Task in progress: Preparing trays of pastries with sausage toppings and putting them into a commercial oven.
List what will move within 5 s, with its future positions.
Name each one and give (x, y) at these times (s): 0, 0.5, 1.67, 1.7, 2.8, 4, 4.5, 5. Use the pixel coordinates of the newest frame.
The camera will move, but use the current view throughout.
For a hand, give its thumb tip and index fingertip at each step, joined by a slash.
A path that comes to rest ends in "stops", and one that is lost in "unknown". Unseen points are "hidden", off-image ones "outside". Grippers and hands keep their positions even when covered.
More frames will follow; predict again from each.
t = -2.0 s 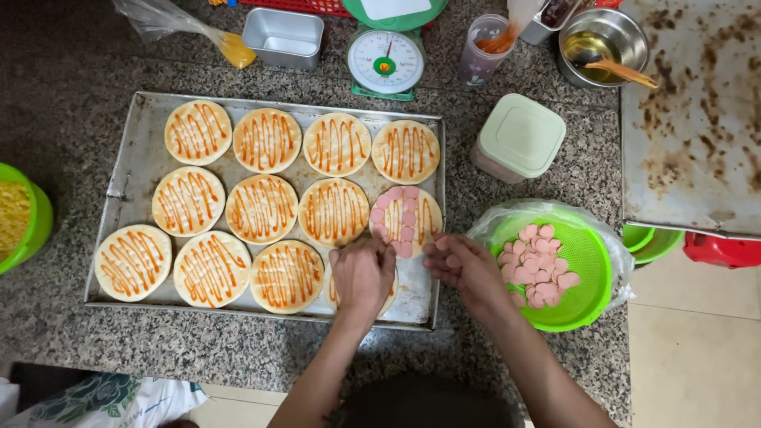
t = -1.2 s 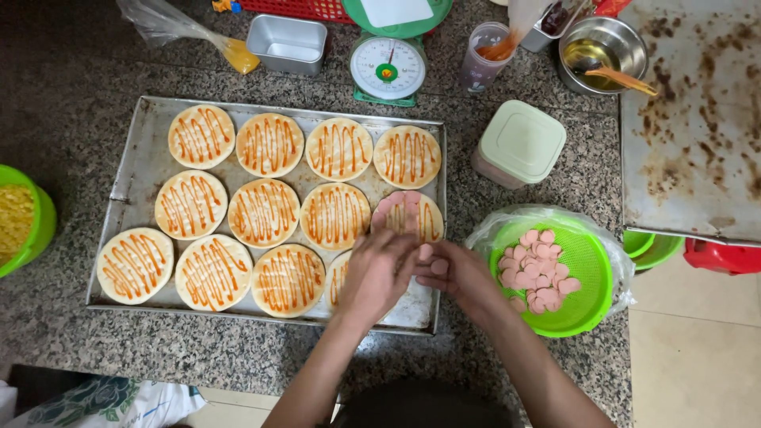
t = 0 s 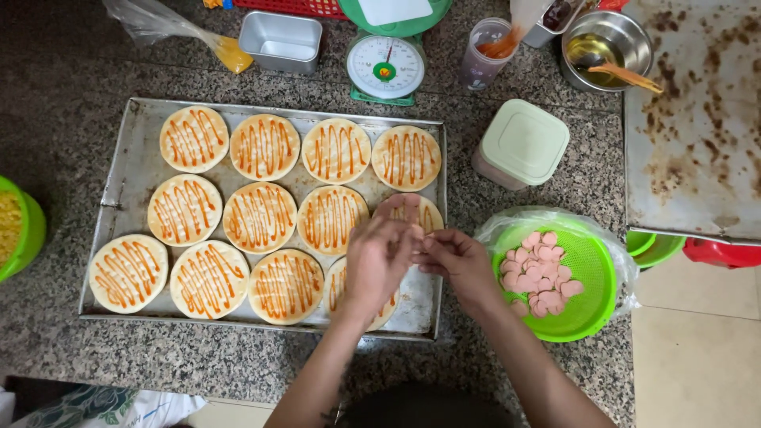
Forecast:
handful of pink sausage slices: (422, 245) (432, 245) (430, 244) (430, 245) (425, 260) (443, 257) (428, 270) hidden
left hand: (412, 231)/(412, 233) (396, 215)/(393, 220) (427, 247)/(422, 244) (428, 248)/(424, 247) (406, 243)/(409, 245) (426, 247)/(423, 243) (434, 284)/(430, 273) (396, 242)/(393, 251)
right hand: (427, 242)/(427, 238) (436, 240)/(429, 237) (443, 244)/(432, 235) (442, 245)/(433, 235) (432, 250)/(425, 245) (467, 225)/(441, 220) (459, 234)/(440, 218) (463, 236)/(442, 229)

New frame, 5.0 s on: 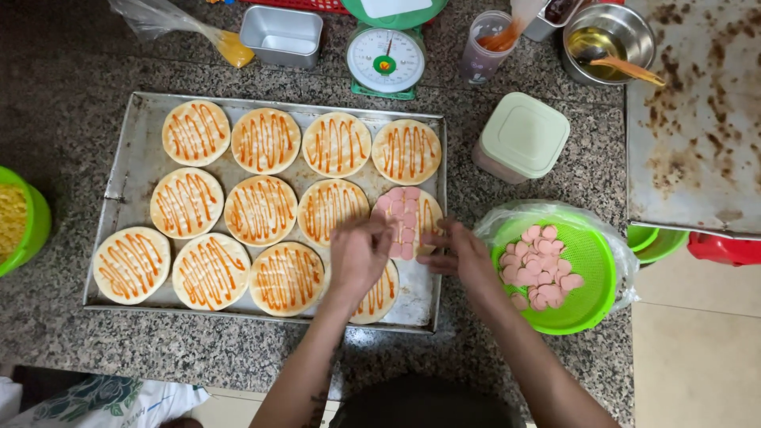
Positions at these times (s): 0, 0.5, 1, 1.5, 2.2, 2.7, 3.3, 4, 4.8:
handful of pink sausage slices: hidden hidden hidden hidden (527, 284) (563, 277) (445, 264) (431, 247) (427, 241)
left hand: (395, 234)/(393, 242) (396, 233)/(389, 231) (394, 231)/(385, 232) (442, 289)/(432, 295) (474, 365)/(466, 364) (532, 341)/(524, 321) (453, 279)/(458, 268) (370, 227)/(370, 232) (392, 218)/(383, 225)
right hand: (461, 227)/(441, 221) (458, 229)/(436, 228) (528, 232)/(515, 226) (519, 305)/(519, 266) (528, 289)/(524, 281) (561, 286)/(560, 274) (448, 255)/(443, 254) (437, 237)/(431, 240) (439, 232)/(429, 233)

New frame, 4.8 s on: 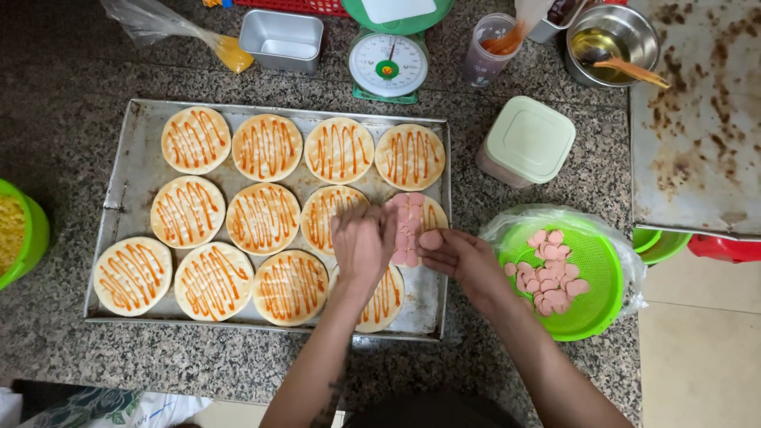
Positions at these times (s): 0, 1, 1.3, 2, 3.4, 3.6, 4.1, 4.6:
handful of pink sausage slices: (430, 240) (432, 245) (438, 242) (439, 244) (476, 234) (474, 234) (467, 237) (461, 242)
left hand: (395, 217)/(387, 224) (427, 251)/(421, 251) (389, 236)/(385, 240) (393, 230)/(384, 236) (424, 210)/(419, 215) (423, 206)/(416, 209) (423, 204)/(415, 204) (456, 243)/(458, 234)
right hand: (443, 231)/(432, 232) (435, 232)/(432, 235) (438, 238)/(436, 233) (441, 241)/(438, 228) (478, 230)/(469, 218) (475, 235)/(467, 218) (471, 230)/(462, 225) (472, 236)/(461, 222)

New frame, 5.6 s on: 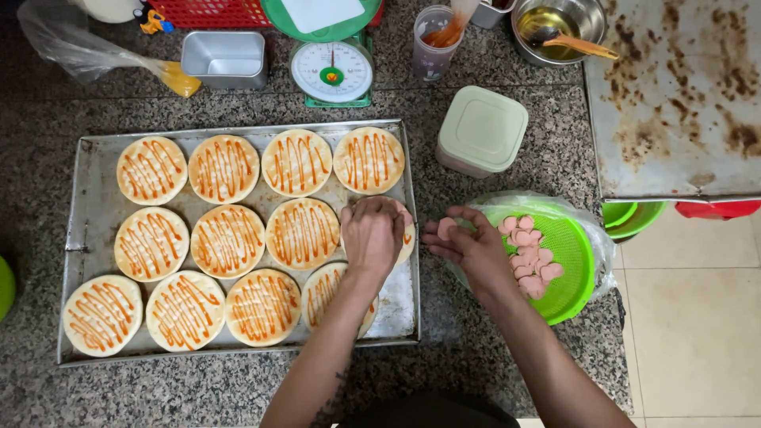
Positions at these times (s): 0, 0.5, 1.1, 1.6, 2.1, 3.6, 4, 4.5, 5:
handful of pink sausage slices: (447, 228) (469, 231) outside outside hidden outside outside (577, 314) (502, 231)
left hand: (402, 217)/(395, 219) (385, 216)/(380, 221) outside outside outside outside outside (623, 365)/(606, 353) (412, 237)/(400, 242)
right hand: (453, 230)/(451, 212) (478, 233)/(470, 221) outside outside outside outside outside (586, 307)/(560, 292) (513, 221)/(499, 218)

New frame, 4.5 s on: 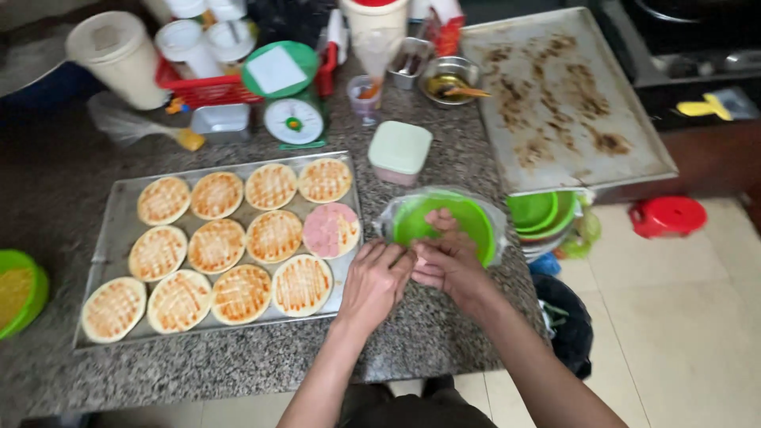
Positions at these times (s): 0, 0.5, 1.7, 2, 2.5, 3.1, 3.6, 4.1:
handful of pink sausage slices: (420, 257) (379, 216) (372, 212) (368, 215) (364, 225) (368, 218) (366, 221) (357, 226)
left hand: (413, 260)/(411, 259) (317, 225)/(313, 232) (343, 212)/(337, 210) (342, 209)/(335, 210) (350, 219)/(349, 217) (343, 224)/(342, 227) (339, 220)/(334, 223) (341, 225)/(341, 224)
right hand: (416, 246)/(414, 247) (383, 207)/(380, 210) (377, 206)/(375, 207) (373, 207)/(371, 209) (368, 220)/(364, 220) (372, 213)/(372, 215) (370, 214)/(370, 218) (360, 221)/(358, 226)

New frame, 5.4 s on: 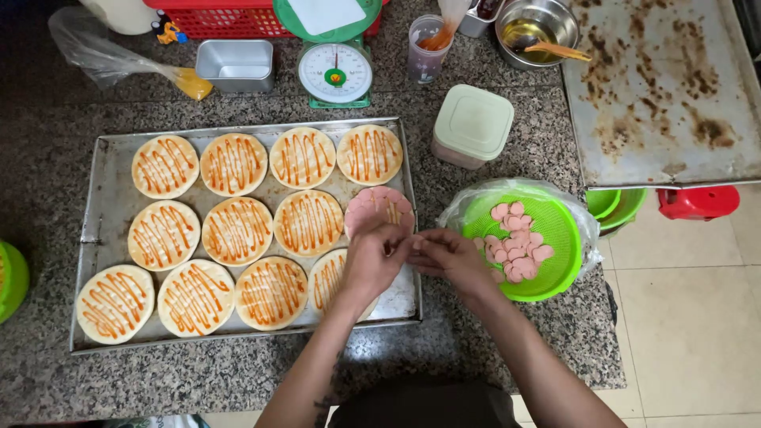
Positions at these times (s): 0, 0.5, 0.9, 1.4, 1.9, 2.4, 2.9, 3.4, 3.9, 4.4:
handful of pink sausage slices: hidden hidden hidden hidden (501, 259) (536, 259) (500, 246) (425, 250) (418, 251) (424, 246)
left hand: (412, 243)/(408, 239) (395, 208)/(394, 212) (387, 206)/(381, 210) (402, 224)/(392, 236) (412, 250)/(409, 249) (421, 251)/(418, 249) (453, 247)/(455, 239) (420, 253)/(413, 250) (387, 223)/(381, 237) (392, 218)/(385, 225)
right hand: (423, 242)/(417, 238) (447, 228)/(436, 223) (461, 222)/(449, 222) (518, 251)/(517, 229) (499, 271)/(500, 254) (544, 235)/(530, 239) (505, 236)/(490, 228) (430, 253)/(423, 246) (423, 238)/(416, 239) (430, 243)/(422, 230)

